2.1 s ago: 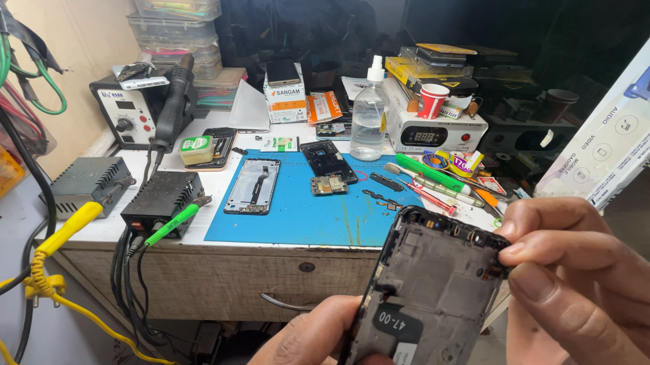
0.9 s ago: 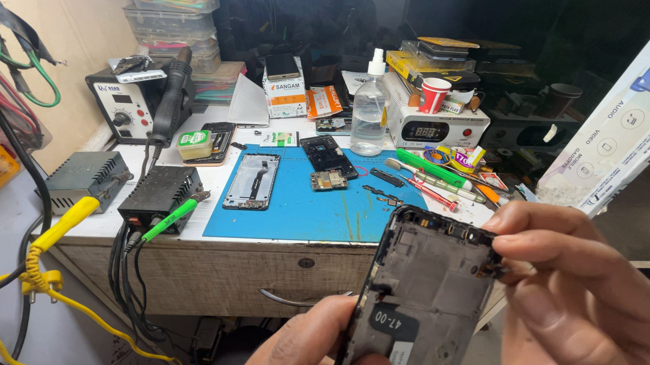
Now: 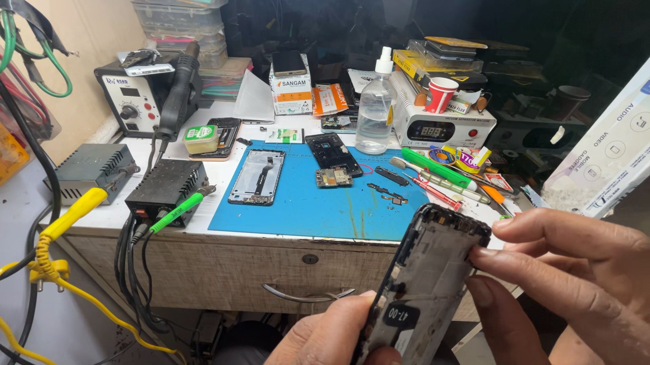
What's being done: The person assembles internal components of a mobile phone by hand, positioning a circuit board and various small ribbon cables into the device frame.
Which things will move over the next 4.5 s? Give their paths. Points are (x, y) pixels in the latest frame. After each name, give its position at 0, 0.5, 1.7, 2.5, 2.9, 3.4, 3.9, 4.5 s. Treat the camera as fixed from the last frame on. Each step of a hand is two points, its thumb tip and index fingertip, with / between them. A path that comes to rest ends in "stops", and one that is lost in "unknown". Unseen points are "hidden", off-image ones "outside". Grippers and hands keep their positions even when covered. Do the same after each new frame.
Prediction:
phone midframe with 47-00 sticker: (422, 290) (430, 295) (377, 219) (363, 162) (363, 160) (365, 163) (366, 167) (360, 170)
tiny black and copper flex component: (472, 259) (472, 260) (404, 186) hidden hidden hidden hidden (384, 160)
left hand: (389, 338)/(374, 299) (393, 345)/(391, 310) (358, 252)/(343, 209) (355, 186)/(344, 169) (358, 188)/(344, 179) (360, 191)/(347, 175) (356, 192)/(344, 183) (351, 190)/(339, 171)
right hand: (473, 272)/(486, 245) (469, 261)/(493, 250) (409, 194)/(415, 182) (383, 157)/(390, 152) (377, 154)/(390, 150) (379, 157)/(395, 155) (378, 167)/(398, 158) (390, 167)/(394, 157)

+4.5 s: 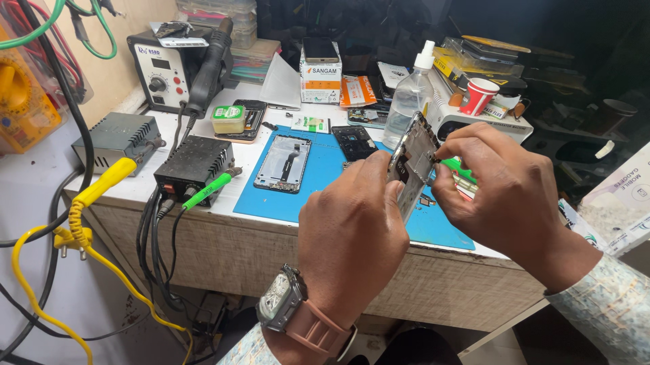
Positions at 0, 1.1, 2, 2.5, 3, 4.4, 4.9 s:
phone midframe with 47-00 sticker: (412, 167) (407, 173) (410, 174) (411, 178) (411, 178) (366, 200) (361, 191)
tiny black and copper flex component: (434, 159) (427, 162) hidden hidden hidden (441, 187) (427, 184)
left hand: (400, 187)/(388, 166) (396, 191)/(387, 169) (400, 202)/(390, 173) (399, 201)/(387, 184) (397, 199)/(387, 189) (353, 185)/(352, 172) (351, 177)/(353, 169)
right hand: (440, 167)/(445, 157) (432, 171)/(432, 159) (427, 167)/(437, 164) (429, 171)/(442, 169) (434, 172)/(445, 170) (455, 190)/(448, 199) (432, 189)/(437, 194)

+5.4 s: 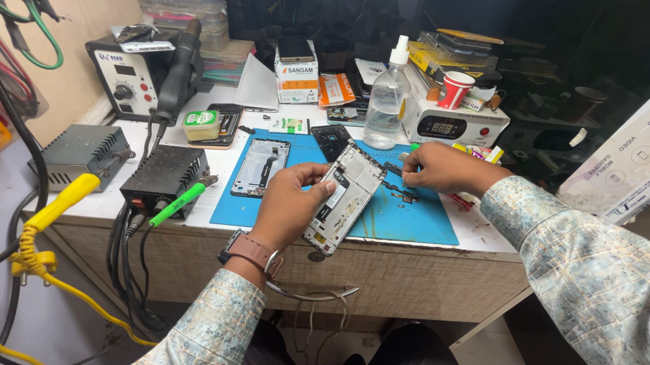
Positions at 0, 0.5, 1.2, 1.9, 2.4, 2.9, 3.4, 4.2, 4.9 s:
phone midframe with 47-00 sticker: (343, 198) (343, 199) (342, 201) (340, 152) (338, 153) (334, 158) (334, 147) stops
tiny black and copper flex component: (402, 180) (400, 179) (418, 187) stops
left hand: (334, 186)/(336, 174) (332, 187)/(334, 176) (331, 190)/(333, 178) (333, 134)/(335, 127) (337, 135)/(336, 133) (331, 143)/(332, 142) (325, 127)/(330, 123) (398, 280)/(393, 265) (362, 237)/(337, 217)
right hand: (405, 181)/(411, 185) (403, 180)/(403, 178) (447, 171)/(443, 163) (443, 179)/(441, 170) (444, 188)/(439, 178) (456, 182)/(451, 172) (442, 181)/(438, 173) (446, 168)/(445, 159) (432, 182)/(431, 171)

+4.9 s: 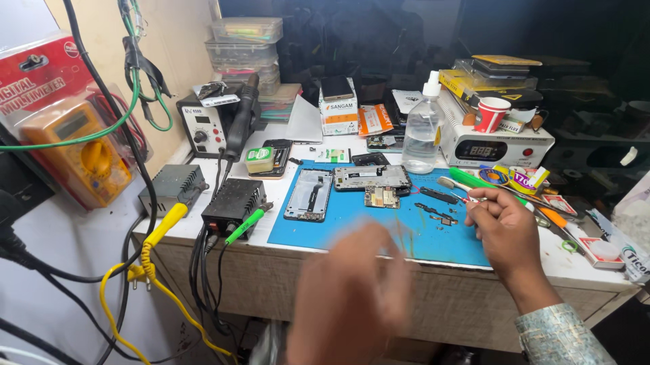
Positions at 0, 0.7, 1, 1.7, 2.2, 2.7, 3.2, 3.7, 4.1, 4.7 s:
silver phone display frame with black ribbon cable: (309, 195) (319, 186) (320, 174) (401, 200) (387, 182) (366, 174) (364, 175) (367, 175) stops
tiny black and copper flex component: (453, 211) (453, 211) (453, 211) (453, 211) (453, 211) (453, 211) (453, 211) (450, 212) (448, 212) (456, 198)
left hand: (396, 255)/(376, 239) (336, 201)/(304, 166) (335, 190)/(299, 156) (386, 234)/(403, 182) (405, 212)/(410, 211) (386, 191)/(395, 195) (384, 189)/(392, 192) (388, 192)/(394, 195) (390, 194)/(395, 197) (392, 195)/(397, 201)
right hand: (468, 207)/(468, 197) (468, 209)/(466, 201) (468, 209)/(466, 200) (447, 206)/(443, 194) (442, 197)/(440, 182) (478, 172)/(467, 167) (468, 208)/(461, 203) (451, 211)/(456, 211) (451, 214)/(458, 211) (463, 197)/(462, 201)

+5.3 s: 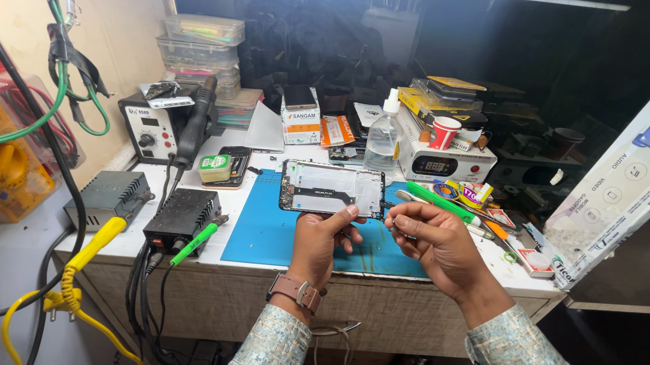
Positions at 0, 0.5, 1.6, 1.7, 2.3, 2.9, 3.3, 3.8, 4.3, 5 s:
tiny black and copper flex component: (388, 221) (390, 217) (377, 214) (376, 215) (375, 214) (375, 215) (403, 230) (448, 324) (436, 310) (411, 331)
right hand: (403, 219)/(392, 217) (402, 220)/(397, 211) (384, 218)/(383, 215) (382, 217)/(381, 213) (379, 218)/(379, 212) (380, 221)/(383, 212) (414, 232)/(410, 223) (453, 332)/(445, 322) (444, 316)/(434, 297) (420, 334)/(460, 318)

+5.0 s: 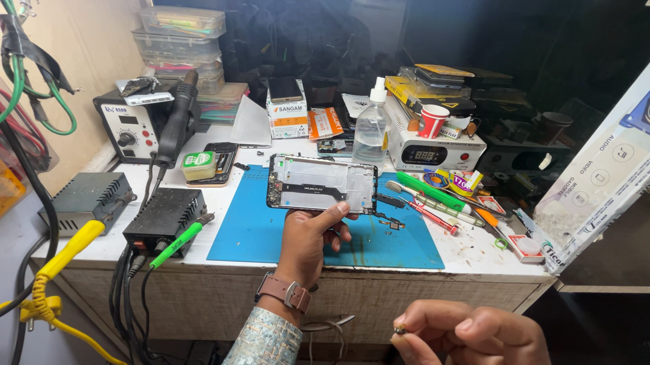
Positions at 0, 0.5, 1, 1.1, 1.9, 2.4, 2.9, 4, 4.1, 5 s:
silver phone display frame with black ribbon cable: (322, 185) (323, 186) (323, 185) (324, 185) (325, 185) (327, 187) (327, 187) (328, 188) (329, 187) (337, 197)
tiny black and copper flex component: (399, 330) (384, 224) (369, 214) (367, 214) (365, 213) (366, 215) (366, 215) (369, 216) (369, 215) hidden
left hand: (344, 206)/(348, 213) (344, 208)/(346, 211) (344, 208)/(348, 211) (344, 208)/(348, 210) (346, 210)/(347, 212) (347, 211)/(348, 213) (348, 211)/(349, 213) (347, 213)/(350, 213) (347, 212)/(350, 213) (309, 186)/(277, 151)
right hand: (410, 331)/(449, 314) (392, 221)/(413, 209) (375, 215)/(388, 209) (372, 215)/(386, 207) (369, 218)/(380, 204) (367, 220)/(378, 205) (370, 220)/(385, 202) (372, 220)/(377, 187) (371, 223)/(373, 190) (380, 220)/(392, 195)

